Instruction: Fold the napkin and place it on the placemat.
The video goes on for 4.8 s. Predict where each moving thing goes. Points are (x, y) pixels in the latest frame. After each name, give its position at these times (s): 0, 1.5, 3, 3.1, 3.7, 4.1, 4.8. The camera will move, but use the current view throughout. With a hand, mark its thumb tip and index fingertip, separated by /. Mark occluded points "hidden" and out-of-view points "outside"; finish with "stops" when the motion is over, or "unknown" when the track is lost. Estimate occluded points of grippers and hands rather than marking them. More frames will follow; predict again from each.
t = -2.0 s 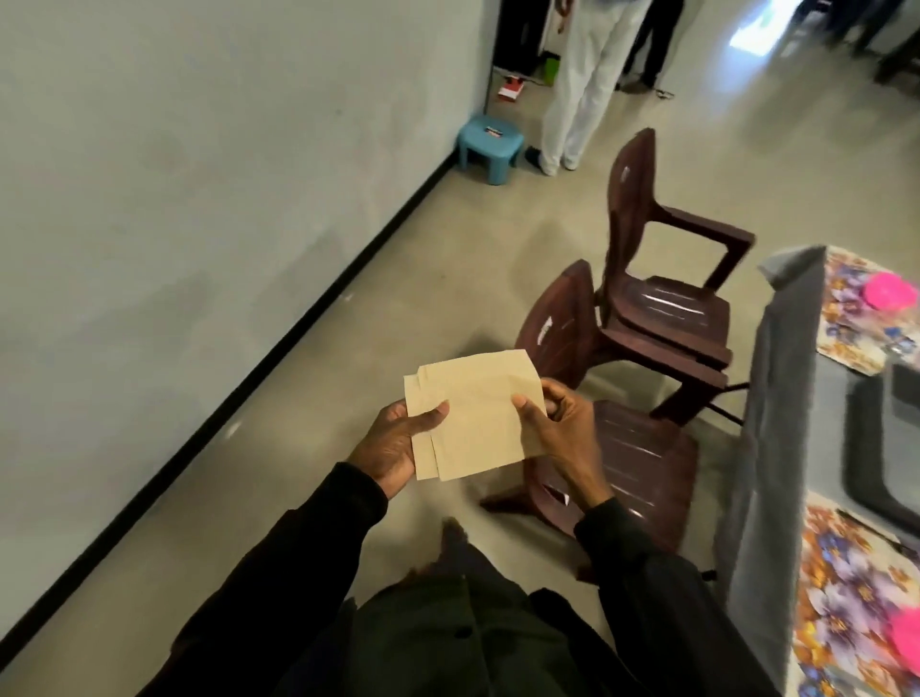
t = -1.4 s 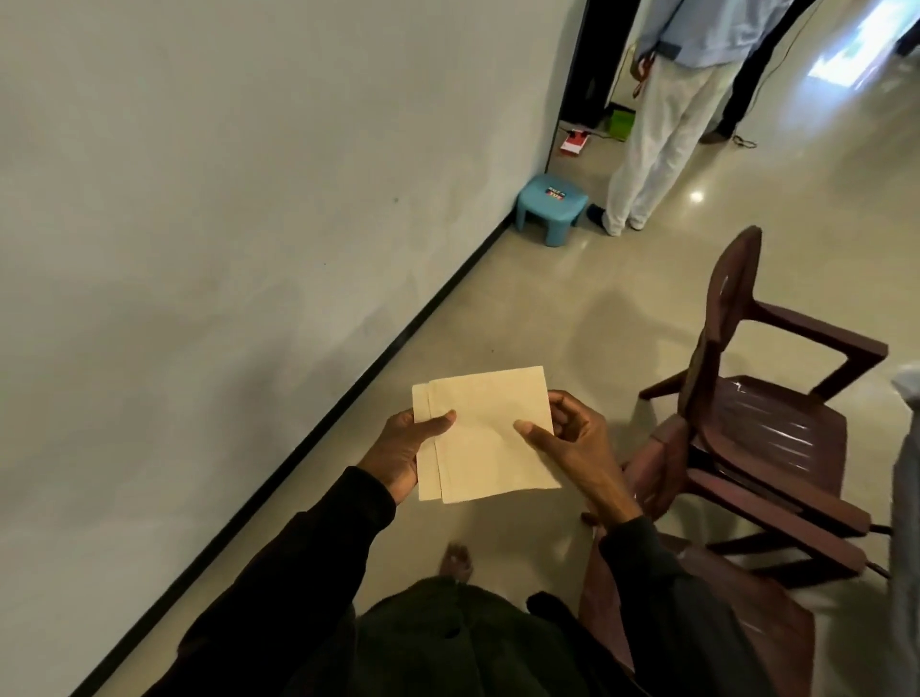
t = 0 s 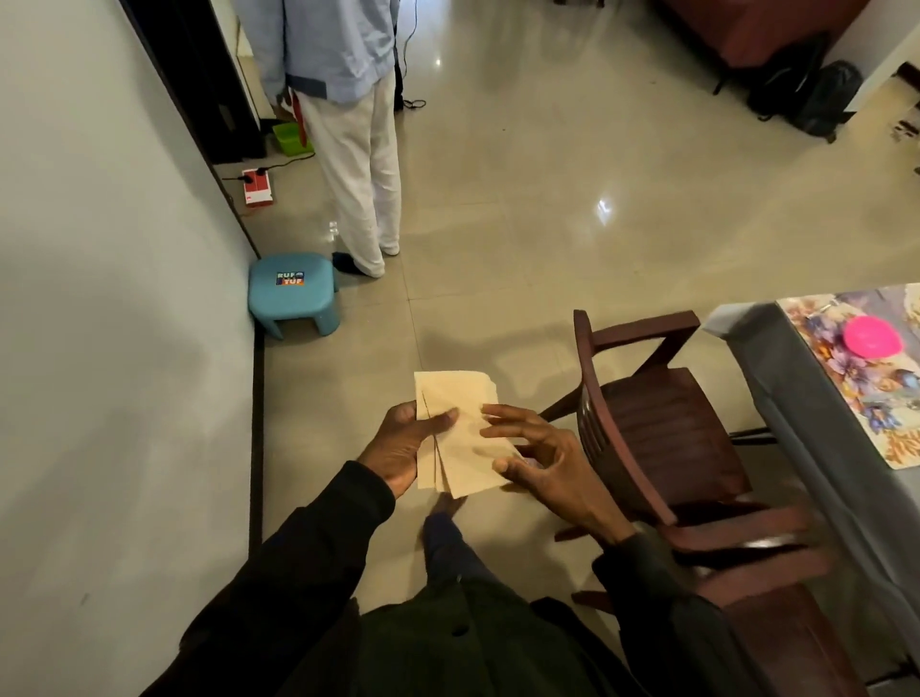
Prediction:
beige paper napkin: (466, 438) (651, 177) (894, 291) (902, 309) outside outside (911, 452)
beige paper napkin: (427, 437) (639, 148) (904, 207) (912, 212) outside outside outside
left hand: (456, 419)/(459, 407) (649, 149)/(649, 163) (914, 202)/(911, 216) outside/(918, 223) outside outside outside
right hand: (494, 455)/(486, 430) (665, 163)/(670, 169) (910, 272)/(913, 284) (919, 290)/outside outside (919, 435)/outside (887, 437)/(906, 446)

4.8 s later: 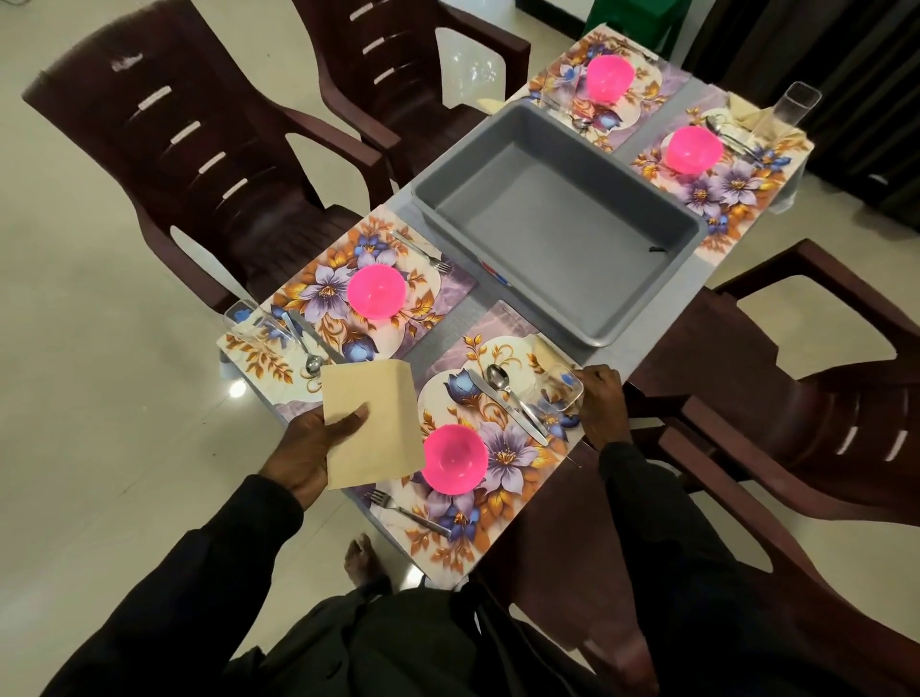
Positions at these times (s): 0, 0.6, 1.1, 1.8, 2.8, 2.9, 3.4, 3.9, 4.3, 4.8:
beige paper napkin: (371, 423) (360, 430) (313, 439) outside outside outside (34, 224) (41, 242) (148, 364) (208, 349)
left hand: (370, 402)/(367, 389) (355, 409)/(356, 397) (320, 418)/(333, 407) outside/(26, 414) outside/(31, 247) (11, 234)/(53, 237) (113, 216)/(139, 217) (83, 239)/(113, 241) (94, 206)/(121, 213) (107, 179)/(137, 188)
right hand: (572, 401)/(577, 385) (559, 413)/(565, 389) (545, 424)/(526, 409) (38, 450)/(40, 412) (34, 267)/(36, 254) (48, 267)/(54, 252) (117, 242)/(124, 231) (103, 279)/(119, 279) (167, 386)/(173, 385) (225, 362)/(230, 368)

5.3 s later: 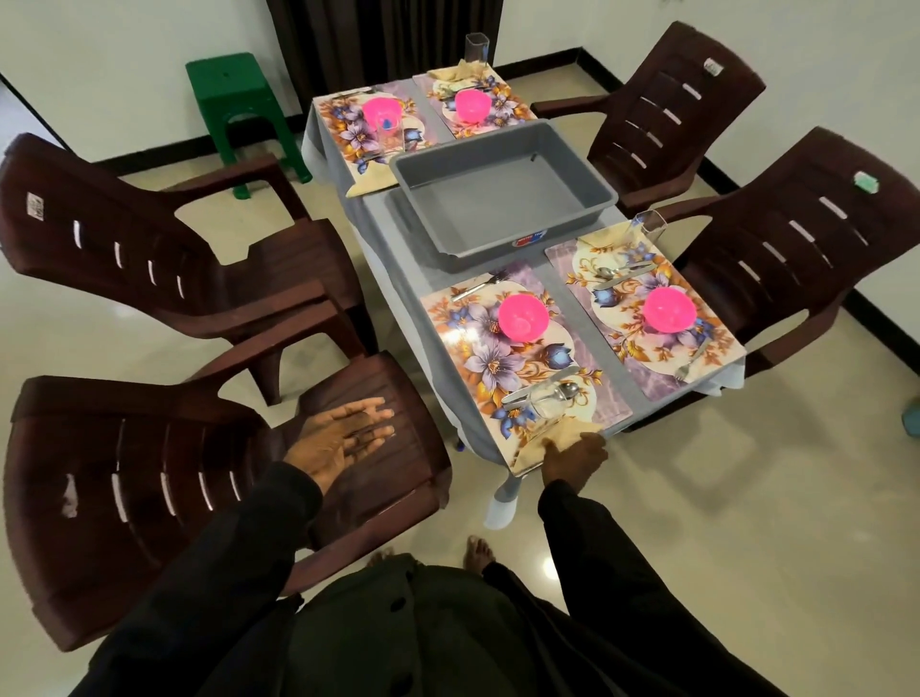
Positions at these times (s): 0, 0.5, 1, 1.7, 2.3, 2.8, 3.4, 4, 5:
left hand: (375, 414)/(381, 403) (403, 412)/(408, 403) (412, 425)/(417, 414) (421, 436)/(422, 424) (409, 444)/(411, 431) (278, 509)/(280, 494) outside outside outside
right hand: (544, 445)/(576, 439) (542, 463)/(560, 446) (548, 454)/(562, 440) (549, 465)/(553, 446) (555, 459)/(556, 451) (437, 474)/(431, 472) outside outside outside

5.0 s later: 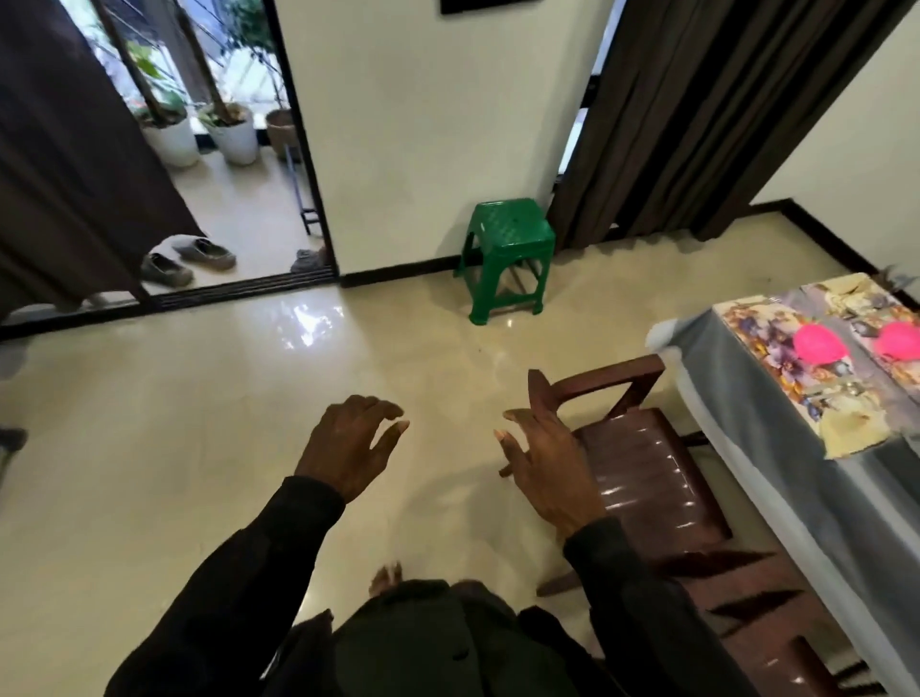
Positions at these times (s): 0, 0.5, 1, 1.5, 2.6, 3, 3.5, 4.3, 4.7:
floral placemat: (805, 362) (805, 362) (805, 362) (805, 362) (805, 362) (794, 356) (784, 374) stops
left hand: (402, 425)/(396, 421) (434, 274)/(428, 281) (530, 199)/(524, 207) (642, 193)/(637, 205) (799, 248)/(803, 252) (799, 281)/(815, 296) (770, 285)/(791, 308) (761, 281)/(779, 309) (761, 283)/(782, 308)
right hand: (502, 432)/(507, 419) (508, 300)/(512, 300) (572, 223)/(576, 228) (673, 228)/(668, 244) (784, 273)/(788, 290) (749, 291)/(775, 321) (717, 295)/(748, 318) (720, 302)/(755, 324) (732, 301)/(756, 320)

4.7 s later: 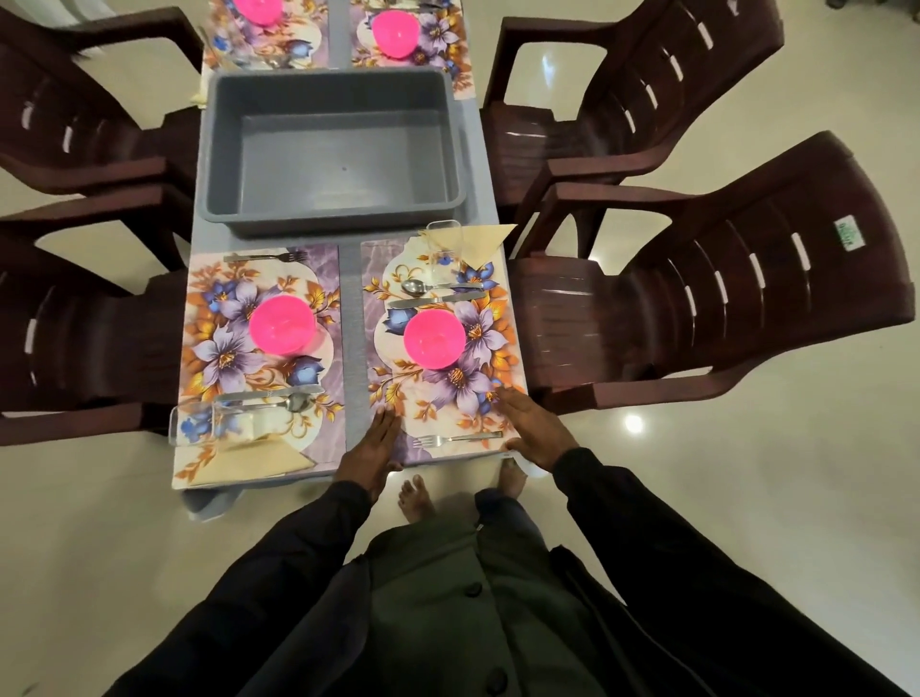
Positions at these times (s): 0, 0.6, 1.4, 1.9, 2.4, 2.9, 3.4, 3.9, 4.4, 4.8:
pink bowl: (434, 338) (434, 338) (434, 338) (433, 340) (442, 361) (443, 364) (443, 362) (443, 373) stops
left hand: (391, 495)/(396, 434) (384, 469)/(389, 427) (391, 417)/(383, 375) (402, 347)/(399, 335) (408, 360)/(410, 349) (392, 330)/(393, 309) (407, 349)/(410, 343) (412, 363)/(414, 356) (385, 344)/(388, 314) (391, 352)/(393, 314)
right hand: (501, 445)/(493, 397) (471, 438)/(470, 436) (472, 391)/(475, 382) (471, 334)/(460, 329) (480, 349)/(468, 344) (488, 329)/(467, 302) (460, 331)/(455, 331) (464, 347)/(457, 344) (490, 322)/(461, 297) (483, 339)/(461, 311)

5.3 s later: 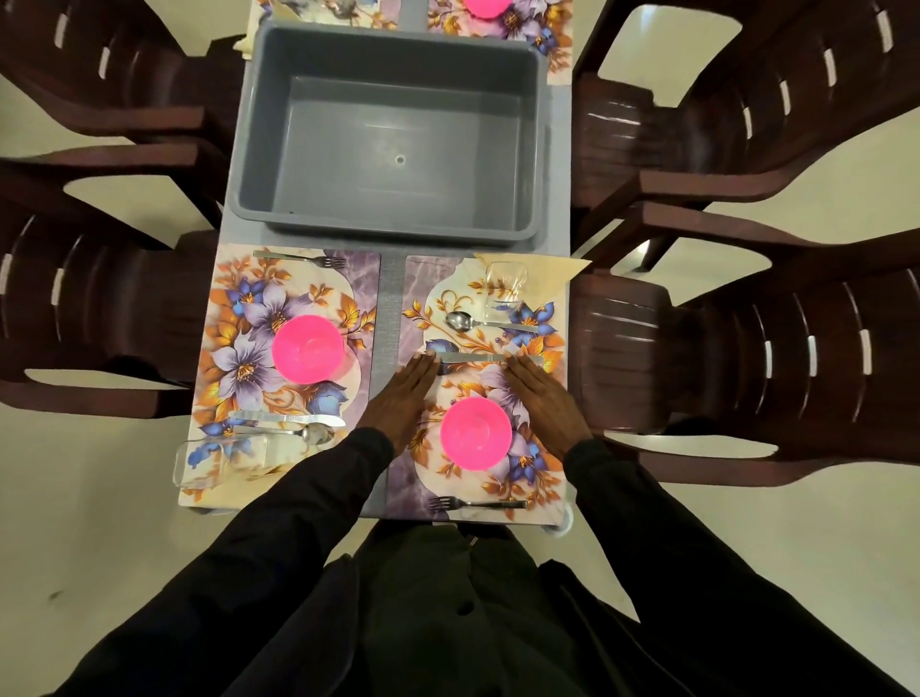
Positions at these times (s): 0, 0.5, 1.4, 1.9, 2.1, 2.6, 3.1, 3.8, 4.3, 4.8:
beige paper napkin: (543, 272) (543, 272) (543, 272) (543, 272) (543, 272) (543, 272) (543, 272) (535, 274) (517, 275) (509, 279)
metal spoon: (482, 323) (483, 323) (481, 340) stops
clear drinking glass: (505, 285) (505, 285) (505, 285) (505, 285) (505, 285) (508, 287) (516, 312) (514, 320) stops
left hand: (412, 406)/(432, 359) (415, 373)/(447, 321) (410, 388)/(450, 346) (417, 390)/(450, 348) (418, 390)/(451, 347) (418, 394)/(445, 342) (414, 382)/(448, 331) (435, 344)/(468, 277) (448, 319)/(491, 272) (448, 310)/(485, 273)
right hand: (539, 406)/(509, 367) (541, 382)/(517, 341) (540, 387)/(516, 354) (526, 390)/(514, 358) (530, 381)/(517, 349) (503, 312)/(518, 275) (508, 330)/(525, 298) (555, 325)/(560, 284) (546, 321)/(534, 287) (542, 311)/(533, 284)

